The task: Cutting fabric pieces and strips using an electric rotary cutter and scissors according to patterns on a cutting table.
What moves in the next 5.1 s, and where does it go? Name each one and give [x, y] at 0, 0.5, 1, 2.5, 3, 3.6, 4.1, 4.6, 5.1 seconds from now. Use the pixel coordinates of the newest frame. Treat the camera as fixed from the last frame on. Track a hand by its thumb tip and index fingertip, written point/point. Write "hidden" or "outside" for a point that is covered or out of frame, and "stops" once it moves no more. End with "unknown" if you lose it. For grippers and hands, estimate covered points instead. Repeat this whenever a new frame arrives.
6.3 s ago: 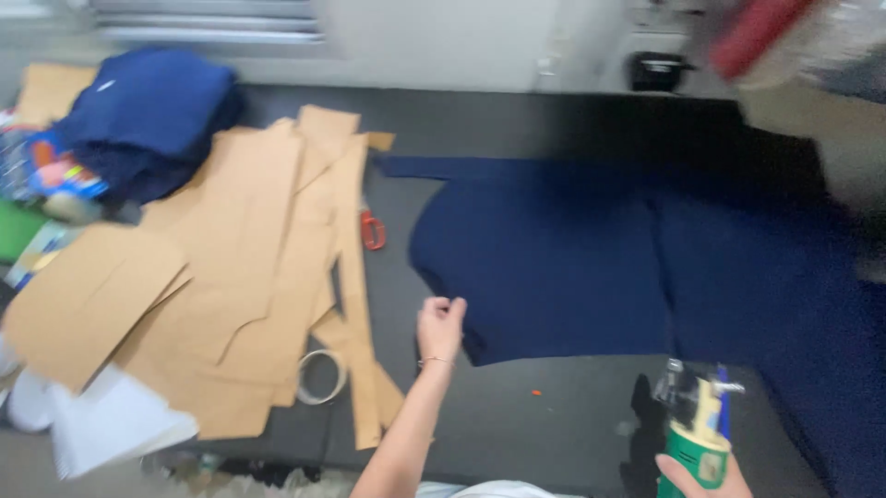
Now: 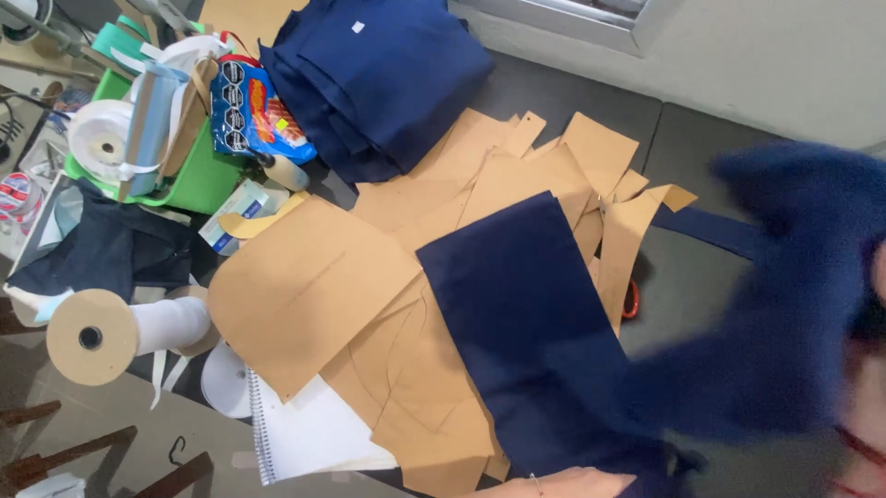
navy fabric sleeve piece: [782, 297] [550, 338] hidden hidden hidden hidden hidden hidden hidden
long navy fabric strip: [706, 230] [706, 230] [706, 230] [706, 230] [706, 230] [814, 272] [783, 391] [707, 433] [852, 465]
right hand: [885, 245]/[789, 234] [662, 414]/[673, 390] [612, 393]/[594, 406] outside outside outside outside outside outside

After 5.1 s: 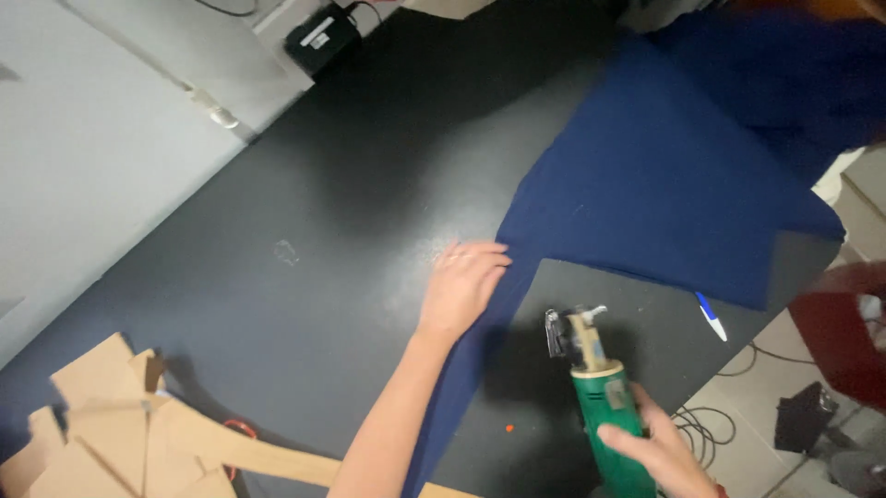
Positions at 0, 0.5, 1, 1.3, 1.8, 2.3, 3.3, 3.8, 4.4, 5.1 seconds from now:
green electric rotary cutter: [604, 398] [552, 328] [524, 292] [539, 279] [584, 246] [671, 250] [616, 179] [624, 182] [709, 317] [667, 353]
long navy fabric strip: [464, 367] [464, 367] [464, 367] [464, 367] [464, 367] [464, 367] [464, 367] [453, 366] [439, 260] [436, 268]
long curved paper pattern strip: [291, 465] [291, 465] [291, 465] [291, 465] [291, 465] [291, 465] [291, 465] [291, 465] [291, 465] outside
left hand: [500, 270]/[507, 267] [514, 266]/[511, 253] [504, 256]/[506, 248] [504, 258]/[504, 250] [507, 258]/[505, 250] [565, 258]/[551, 233] [589, 267]/[565, 224] [513, 250]/[473, 227] [414, 162]/[368, 135] [377, 456]/[370, 455]
right hand: [598, 425]/[603, 387] [518, 321]/[540, 305] [493, 269]/[515, 270] [513, 258]/[530, 265] [572, 231]/[574, 246] [657, 263]/[664, 249] [610, 198]/[599, 174] [616, 212]/[608, 167] [703, 349]/[695, 308] [652, 382]/[671, 339]

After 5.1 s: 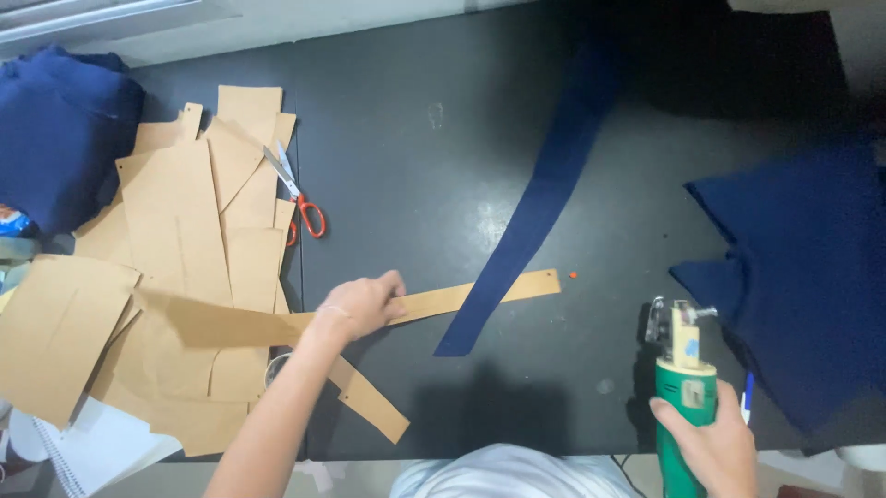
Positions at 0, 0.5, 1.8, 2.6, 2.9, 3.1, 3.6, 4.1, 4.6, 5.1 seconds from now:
green electric rotary cutter: [685, 394] [629, 362] [632, 375] [632, 375] [630, 369] [602, 412] outside [475, 468] [471, 450] [475, 411]
long curved paper pattern strip: [353, 318] [200, 415] outside hidden hidden hidden hidden hidden hidden hidden
left hand: [400, 302]/[393, 299] [297, 348]/[304, 353] outside [419, 448]/[433, 432] [436, 389]/[444, 354] [423, 402]/[442, 401] [439, 416]/[451, 413] [416, 418]/[435, 416] [417, 414]/[436, 415] [425, 415]/[435, 411]
right hand: [657, 403]/[695, 389] [604, 378]/[655, 356] outside [612, 443]/[661, 423] [608, 387]/[651, 366] [577, 413]/[622, 411] outside [450, 465]/[480, 456] [445, 436]/[481, 425] [442, 397]/[487, 399]

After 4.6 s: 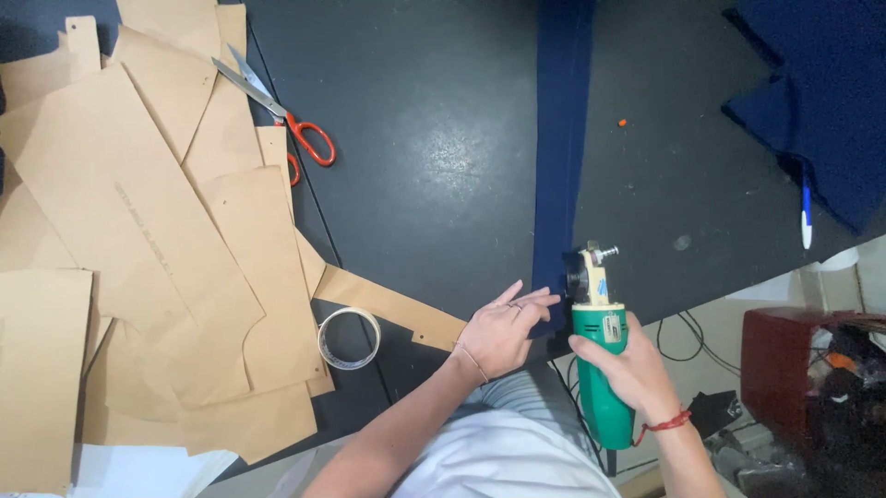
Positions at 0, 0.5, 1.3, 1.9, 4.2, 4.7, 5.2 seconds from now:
green electric rotary cutter: [601, 343] [599, 302] [597, 227] [598, 165] outside outside outside
left hand: [518, 332]/[543, 324] [530, 328]/[542, 320] [519, 331]/[538, 325] [508, 337]/[522, 329] unknown
right hand: [573, 338]/[593, 319] [563, 298]/[597, 289] [571, 224]/[586, 224] [572, 161]/[586, 162] outside outside outside

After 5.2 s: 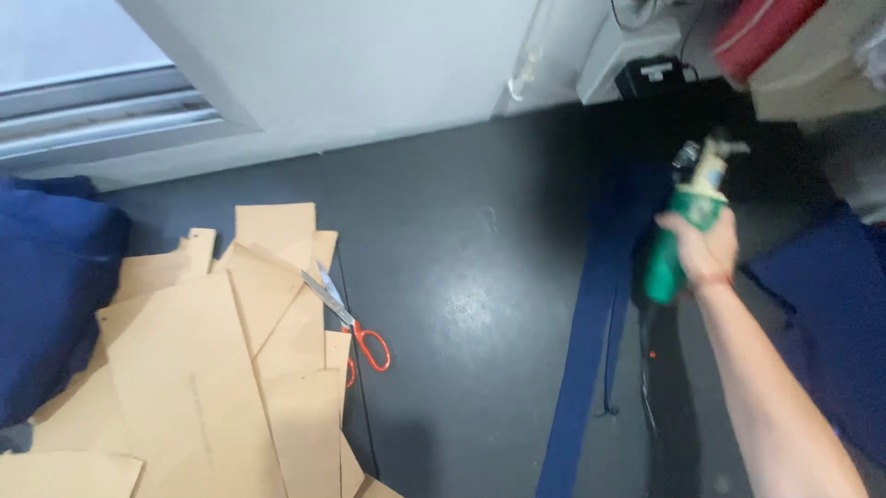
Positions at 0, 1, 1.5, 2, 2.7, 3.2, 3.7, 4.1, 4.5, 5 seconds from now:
green electric rotary cutter: [688, 221] outside outside outside outside outside outside outside outside outside
long navy fabric strip: [584, 339] [584, 383] [570, 406] [528, 337] stops
thin navy fabric offcut: [616, 332] [754, 421] [714, 453] [714, 453] [669, 440] outside hidden hidden hidden hidden
left hand: [94, 305]/[52, 309] [684, 394]/[746, 387] [635, 328]/[626, 298] [650, 397]/[701, 324] [664, 456]/[670, 404] outside outside outside outside outside
right hand: [662, 218]/[692, 212] outside outside outside outside outside outside outside outside outside

